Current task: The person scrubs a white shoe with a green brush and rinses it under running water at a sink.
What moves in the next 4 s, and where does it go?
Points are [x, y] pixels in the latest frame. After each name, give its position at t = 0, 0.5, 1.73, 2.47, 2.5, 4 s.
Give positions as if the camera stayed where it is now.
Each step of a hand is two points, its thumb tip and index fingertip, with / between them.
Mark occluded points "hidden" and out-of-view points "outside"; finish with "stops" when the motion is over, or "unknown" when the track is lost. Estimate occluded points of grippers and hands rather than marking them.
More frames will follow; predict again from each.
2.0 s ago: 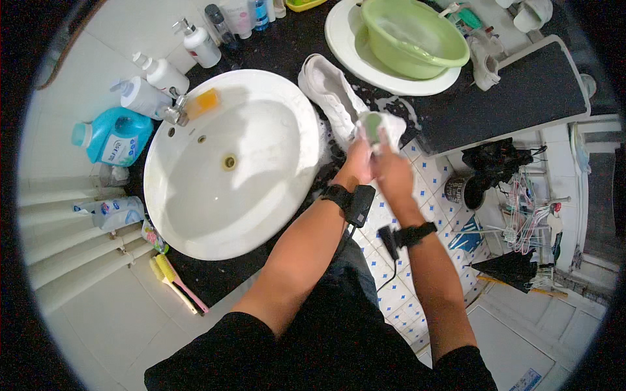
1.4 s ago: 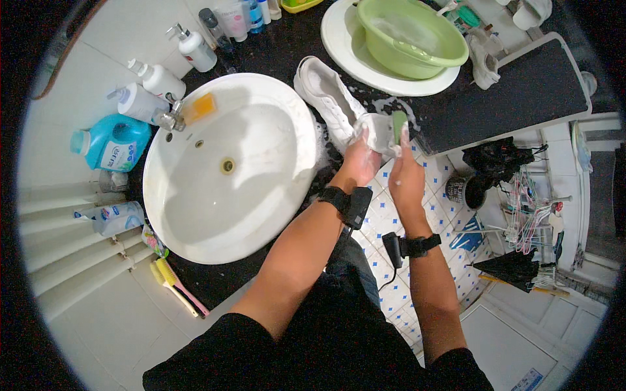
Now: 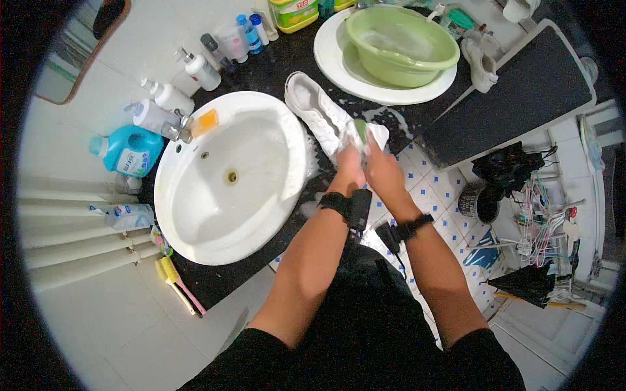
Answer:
white sneaker: [323, 117] [325, 115] [322, 113] [306, 113] [305, 111] [171, 189]
green brush with black handle: [363, 136] [357, 136] [359, 147] [375, 142] [381, 134] [195, 86]
left hand: [348, 135]/[362, 132] [341, 133]/[354, 130] [348, 129]/[360, 128] [353, 136]/[359, 129] [354, 135]/[357, 129] [199, 193]/[195, 188]
right hand: [368, 159]/[369, 134] [364, 165]/[366, 138] [362, 174]/[370, 147] [379, 171]/[383, 150] [384, 162]/[388, 142] [192, 100]/[190, 101]

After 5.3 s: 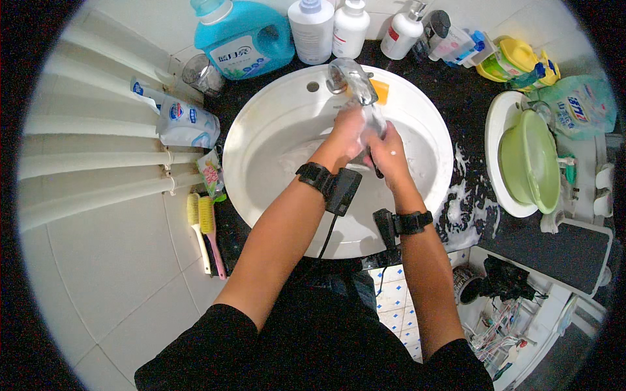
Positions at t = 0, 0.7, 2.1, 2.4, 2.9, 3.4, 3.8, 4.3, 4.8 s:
green brush with black handle: [373, 137] [352, 106] [392, 158] [376, 142] [367, 139] [358, 130] [349, 134] [340, 126] [291, 73]
left hand: [368, 104]/[373, 103] [367, 105]/[361, 97] [390, 105]/[385, 105] [359, 92]/[369, 93] [367, 104]/[374, 109] [362, 107]/[367, 101] [353, 106]/[355, 98] [342, 101]/[342, 90] [309, 68]/[287, 49]
right hand: [364, 130]/[366, 130] [359, 104]/[361, 112] [384, 140]/[397, 137] [375, 126]/[381, 122] [374, 106]/[363, 116] [377, 115]/[374, 119] [367, 112]/[365, 115] [364, 116]/[362, 119] [346, 190]/[347, 175]

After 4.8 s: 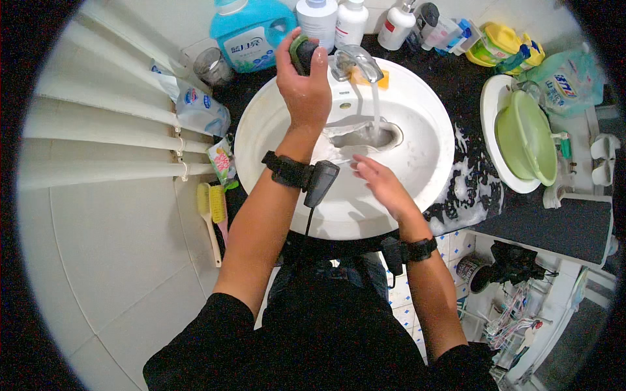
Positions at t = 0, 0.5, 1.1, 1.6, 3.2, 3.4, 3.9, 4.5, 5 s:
green brush with black handle: [304, 56] [312, 52] [318, 58] [300, 56] [316, 54] [308, 53] [293, 54] [277, 50] [288, 46]
left hand: [321, 51]/[300, 35] [330, 47]/[306, 25] [338, 56]/[310, 30] [321, 52]/[293, 28] [338, 49]/[307, 24] [330, 49]/[299, 24] [314, 48]/[284, 26] [300, 43]/[264, 22] [308, 39]/[272, 18]
right hand: [356, 170]/[355, 158] [348, 185]/[333, 189] [330, 187]/[332, 171] [369, 112]/[366, 113] [324, 198]/[334, 177] [319, 200]/[335, 169] [361, 144]/[358, 139] [377, 158]/[379, 149] [338, 197]/[336, 180]

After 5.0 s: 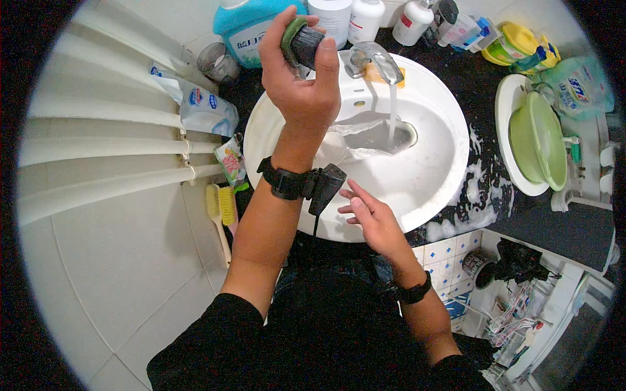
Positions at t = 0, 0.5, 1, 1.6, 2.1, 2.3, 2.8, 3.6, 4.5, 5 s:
green brush with black handle: [303, 45] [335, 58] [338, 65] [337, 60] [321, 55] [354, 115] [403, 126] [391, 132] [416, 136] [438, 85]
left hand: [327, 38]/[285, 13] [356, 55]/[322, 22] [361, 62]/[326, 28] [359, 58]/[324, 26] [344, 52]/[308, 25] [359, 87]/[345, 76] [394, 97]/[395, 96] [381, 92]/[392, 101] [341, 115]/[336, 115] [338, 152]/[312, 132]
right hand: [353, 201]/[350, 183] [336, 209]/[341, 195] [339, 210]/[353, 177] [340, 208]/[360, 173] [388, 129]/[383, 130] [386, 107]/[382, 109] [405, 140]/[396, 146] [392, 150]/[398, 135] [417, 152]/[416, 150] [440, 94]/[448, 96]

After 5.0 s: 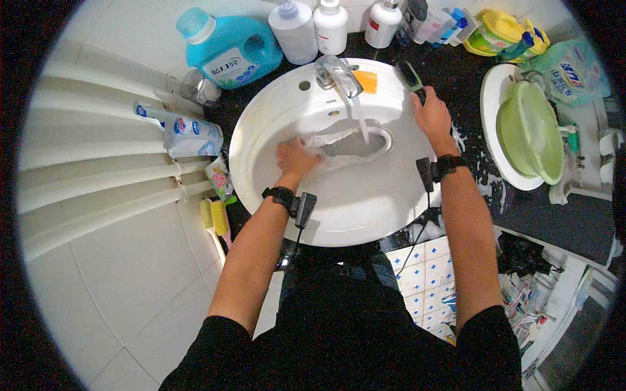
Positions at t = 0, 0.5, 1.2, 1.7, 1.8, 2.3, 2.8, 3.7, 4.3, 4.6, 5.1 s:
white sneaker: [337, 147] [341, 144] [397, 139] [379, 132] [372, 129] [355, 133] [368, 134] [332, 138] [343, 127] [328, 137] [325, 142]
left hand: [322, 159]/[298, 141] [322, 155]/[298, 146] [350, 142]/[349, 141] [343, 140]/[334, 137] [338, 140]/[325, 133] [332, 140]/[318, 127] [336, 137]/[318, 132] [319, 107]/[300, 127] [334, 107]/[322, 125] [311, 120]/[305, 134] [318, 125]/[307, 140]
right hand: [418, 93]/[428, 93] [382, 141]/[387, 127] [446, 147]/[451, 124] [425, 132]/[433, 116] [414, 140]/[422, 119] [389, 117]/[401, 113] [331, 118]/[352, 111] [352, 151]/[351, 141] [382, 102]/[367, 107] [371, 110]/[357, 114] [354, 103]/[338, 99]

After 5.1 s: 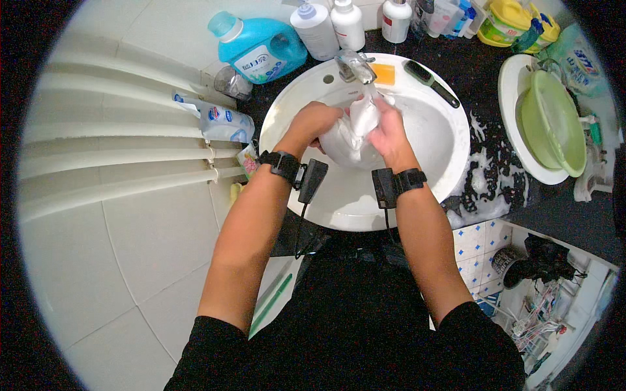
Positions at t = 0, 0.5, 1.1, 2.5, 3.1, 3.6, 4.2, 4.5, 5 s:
white sneaker: [350, 132] [352, 136] [370, 122] [385, 140] [362, 142] [354, 143] [358, 136] [355, 137] [350, 136]
left hand: [342, 114]/[333, 128] [353, 115]/[343, 118] [364, 91]/[363, 94] [372, 92]/[366, 87] [329, 100]/[330, 93] [318, 109]/[320, 104] [324, 110]/[326, 103] [325, 112]/[325, 104] [323, 120]/[320, 111]
right hand: [377, 95]/[362, 91] [367, 97]/[363, 102] [425, 112]/[409, 100] [431, 130]/[416, 122] [406, 122]/[392, 115] [400, 122]/[388, 112] [406, 112]/[389, 98] [410, 114]/[389, 95] [402, 108]/[383, 96]

